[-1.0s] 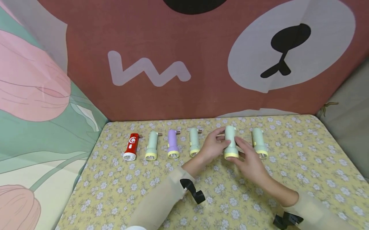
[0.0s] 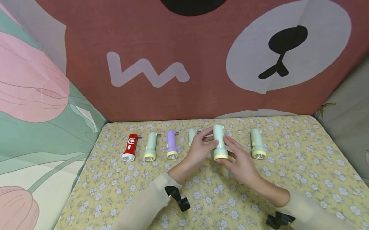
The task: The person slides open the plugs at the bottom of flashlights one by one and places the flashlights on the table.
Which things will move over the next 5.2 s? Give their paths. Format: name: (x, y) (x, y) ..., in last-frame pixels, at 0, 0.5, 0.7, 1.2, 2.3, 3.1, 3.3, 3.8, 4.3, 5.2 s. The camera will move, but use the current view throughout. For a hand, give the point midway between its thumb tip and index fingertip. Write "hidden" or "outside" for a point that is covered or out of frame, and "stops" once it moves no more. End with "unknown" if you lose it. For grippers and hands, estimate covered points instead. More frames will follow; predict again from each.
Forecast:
mint green flashlight with yellow rim: (220, 142) (215, 143) (214, 144) (213, 144) (213, 144) (214, 144) (214, 144) (215, 144) (216, 146) (216, 147)
right hand: (222, 149) (218, 151) stops

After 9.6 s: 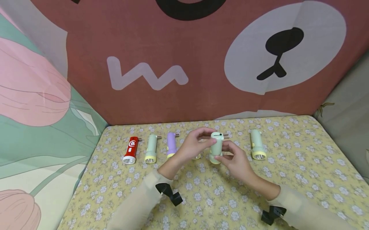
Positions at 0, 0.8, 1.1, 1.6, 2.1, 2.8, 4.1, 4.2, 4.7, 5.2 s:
mint green flashlight with yellow rim: (216, 148) (216, 146) (215, 146) (213, 142) (213, 141) (219, 134) (221, 141) stops
left hand: (218, 137) (217, 136) (216, 135) (212, 128) (211, 126) (216, 127) (219, 135) stops
right hand: (217, 151) (217, 150) (217, 150) (217, 150) (218, 150) (226, 145) (226, 147) stops

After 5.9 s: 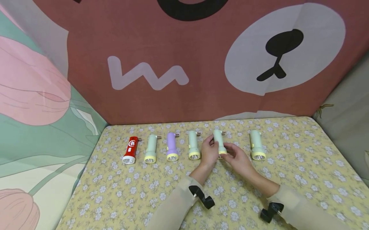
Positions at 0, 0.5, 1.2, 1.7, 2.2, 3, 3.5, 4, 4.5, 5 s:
left hand: (218, 138) (218, 137) (227, 131) (242, 125) (251, 125) (255, 134) (258, 137) (258, 137) (259, 137) (260, 135)
right hand: (224, 149) (223, 149) (233, 150) (250, 146) (259, 145) (261, 147) (258, 147) (258, 147) (259, 147) (261, 145)

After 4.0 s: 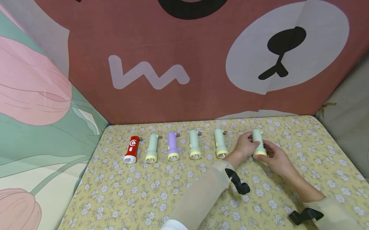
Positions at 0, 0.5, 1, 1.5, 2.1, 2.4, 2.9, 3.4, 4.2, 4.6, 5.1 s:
mint green flashlight with yellow rim: (259, 144) (259, 144) (261, 142) (262, 140) (253, 141) (246, 141) (235, 143) (225, 143) (217, 143) stops
left hand: (260, 137) (260, 137) (262, 135) (262, 132) (252, 133) (245, 133) (234, 135) (223, 135) (215, 129) stops
right hand: (260, 146) (260, 147) (262, 145) (263, 144) (255, 146) (248, 146) (237, 149) (227, 148) (220, 149) (219, 149) (220, 146)

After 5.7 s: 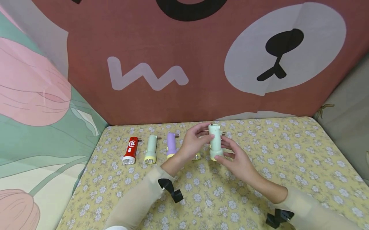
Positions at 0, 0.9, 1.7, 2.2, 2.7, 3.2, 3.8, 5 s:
mint green flashlight with yellow rim: (216, 142) (218, 141) (217, 144) (217, 145) (217, 146) (217, 147) stops
left hand: (215, 129) (218, 132) (218, 134) (218, 130) (219, 132) (219, 134) (219, 136) (220, 138)

